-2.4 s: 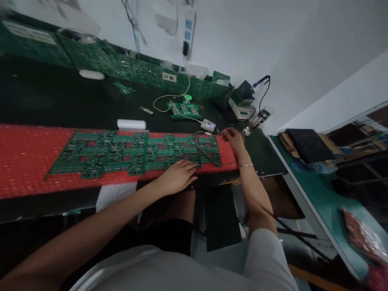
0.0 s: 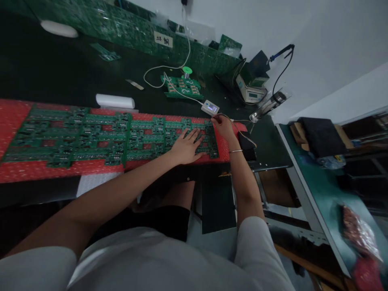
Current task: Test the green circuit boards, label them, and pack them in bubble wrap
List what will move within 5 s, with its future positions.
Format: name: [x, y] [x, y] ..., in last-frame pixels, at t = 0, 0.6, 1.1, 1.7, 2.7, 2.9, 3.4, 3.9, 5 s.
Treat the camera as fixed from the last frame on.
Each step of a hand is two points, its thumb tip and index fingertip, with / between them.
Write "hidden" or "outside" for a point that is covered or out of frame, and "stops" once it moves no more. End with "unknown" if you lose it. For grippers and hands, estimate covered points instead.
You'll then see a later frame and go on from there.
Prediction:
thin test probe cable: [226, 117] [221, 117] [219, 116] [220, 116] [225, 115] [225, 115] [229, 120] [227, 118] [228, 143]
small white label sticker: hidden hidden hidden hidden [109, 197] [107, 201] [197, 133] [206, 127] hidden
left hand: [205, 152]/[203, 136] [145, 179]/[156, 159] [103, 202]/[104, 197] [111, 197]/[112, 195] [109, 197]/[109, 197] [104, 200]/[106, 203] [199, 134]/[200, 135] [205, 127]/[202, 124] [203, 137]/[205, 125]
right hand: [211, 119]/[211, 119] [207, 121]/[206, 122] [210, 122]/[208, 120] [211, 122]/[210, 121] [216, 120]/[216, 119] [216, 120]/[215, 120] [213, 115]/[214, 120] [214, 115]/[213, 119] [214, 143]/[214, 145]

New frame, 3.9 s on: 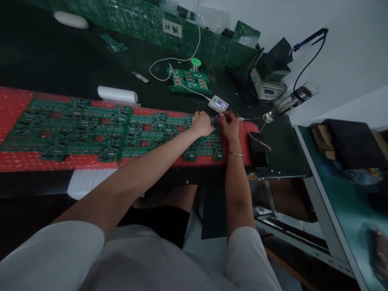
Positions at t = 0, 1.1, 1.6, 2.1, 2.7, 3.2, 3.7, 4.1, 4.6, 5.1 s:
thin test probe cable: [237, 116] [235, 145] [234, 142] [234, 139] [231, 139] [232, 139] [244, 140] [248, 137] stops
small white label sticker: hidden hidden hidden hidden hidden [108, 193] [124, 192] [217, 154] [218, 153] hidden
left hand: [212, 126]/[209, 122] [207, 136]/[211, 123] [84, 181]/[95, 170] [90, 200]/[94, 192] [102, 195]/[107, 195] [104, 195]/[108, 193] [120, 192]/[123, 192] [217, 152]/[218, 155] [217, 151]/[218, 153] [220, 167]/[218, 157]
right hand: [221, 112]/[221, 117] [220, 145]/[219, 146] [217, 143]/[218, 144] [217, 144]/[219, 144] [218, 146]/[220, 145] [217, 146]/[220, 145] [229, 141]/[229, 144] [233, 138]/[231, 142] stops

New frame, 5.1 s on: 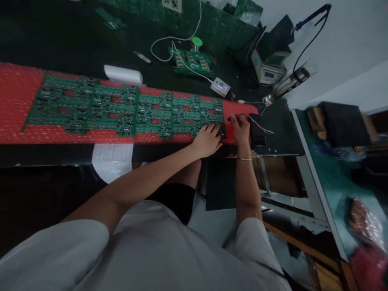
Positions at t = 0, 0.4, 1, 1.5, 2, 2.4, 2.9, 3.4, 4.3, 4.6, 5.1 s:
thin test probe cable: [247, 116] [233, 111] [225, 111] [222, 110] [222, 109] [223, 111] [226, 111] [232, 112] stops
small white label sticker: hidden hidden hidden hidden hidden hidden hidden hidden hidden [125, 165] [146, 137]
left hand: [222, 143]/[220, 135] [192, 168]/[195, 153] [134, 175]/[140, 167] [126, 164]/[128, 163] [123, 164]/[129, 166] [128, 170]/[134, 162] [123, 164]/[127, 165] [125, 165]/[125, 166] [123, 167]/[124, 165] [122, 164]/[125, 166] [143, 138]/[143, 138]
right hand: [232, 115]/[230, 120] [213, 117]/[211, 116] [208, 118]/[207, 118] [209, 118]/[210, 120] [209, 119]/[211, 119] [209, 119]/[211, 120] [212, 118]/[213, 119] [218, 116]/[218, 117] stops

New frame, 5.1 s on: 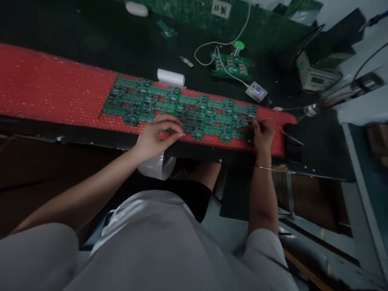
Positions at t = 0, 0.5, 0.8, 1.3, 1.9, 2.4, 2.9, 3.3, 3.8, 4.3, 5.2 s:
thin test probe cable: [272, 120] [274, 119] [273, 119] [274, 119] [256, 95] [241, 90] [239, 92] [239, 92] [239, 93] [239, 93] [246, 92]
small white label sticker: [184, 134] [239, 115] [236, 116] hidden hidden hidden hidden hidden hidden hidden hidden
small white label sticker: hidden hidden hidden hidden hidden hidden hidden hidden hidden [135, 152] [136, 143]
left hand: [182, 135]/[182, 135] [239, 112]/[235, 111] [238, 113]/[233, 112] [237, 115]/[241, 110] [221, 148]/[225, 132] [156, 151]/[163, 141] [153, 162]/[156, 143] [144, 160]/[147, 146] [137, 155]/[139, 153] [135, 153]/[136, 155] [133, 143]/[137, 144]
right hand: [254, 120]/[252, 122] [254, 119]/[251, 121] [254, 119]/[250, 121] [257, 117]/[253, 121] [240, 94]/[239, 97] [224, 95]/[228, 100] [225, 96]/[227, 99] [227, 97]/[229, 100] [228, 97]/[229, 100] [228, 97]/[230, 101] [231, 93]/[233, 99]

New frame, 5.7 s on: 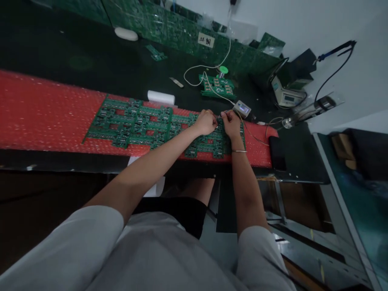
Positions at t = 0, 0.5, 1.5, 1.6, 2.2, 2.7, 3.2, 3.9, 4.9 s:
thin test probe cable: [236, 112] [236, 112] [234, 137] [232, 137] [231, 136] [232, 137] [235, 137] [240, 136] [243, 131]
small white label sticker: hidden hidden hidden hidden hidden [131, 176] [132, 180] [217, 151] hidden
left hand: [215, 124]/[216, 125] [215, 125]/[216, 123] [170, 146]/[176, 139] [149, 154]/[156, 148] [133, 178]/[136, 174] [129, 176]/[132, 176] [128, 179]/[130, 179] [216, 149]/[215, 151] [218, 164]/[223, 154]
right hand: [222, 110]/[223, 116] [222, 110]/[222, 116] [217, 140]/[218, 142] [217, 140]/[218, 143] [217, 141]/[219, 143] [218, 141]/[219, 143] [221, 140]/[222, 142] [225, 135]/[225, 139] [220, 130]/[220, 131]

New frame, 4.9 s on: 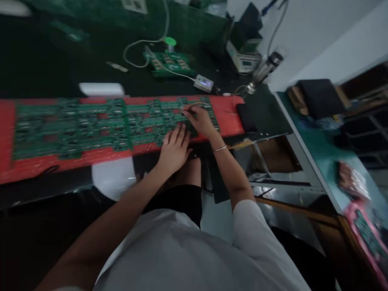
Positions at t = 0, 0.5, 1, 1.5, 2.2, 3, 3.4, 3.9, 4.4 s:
thin test probe cable: [198, 104] [176, 106] [172, 107] [171, 106] [168, 104] [185, 99] [185, 99] [186, 100] [163, 94]
small white label sticker: hidden hidden hidden hidden [96, 191] [159, 115] [161, 115] [159, 117] hidden
left hand: [184, 145]/[186, 134] [121, 180]/[123, 168] [73, 190]/[75, 180] [75, 192]/[78, 184] [91, 193]/[96, 191] [157, 113]/[160, 116] [161, 114]/[162, 116] [159, 120]/[163, 118] [146, 147]/[144, 131]
right hand: [174, 110]/[174, 112] [162, 119]/[161, 121] [162, 122]/[160, 124] [161, 121]/[160, 123] [162, 122]/[165, 120] [176, 110]/[177, 109] [176, 110]/[176, 110] [177, 111]/[176, 110] [147, 100]/[151, 100]

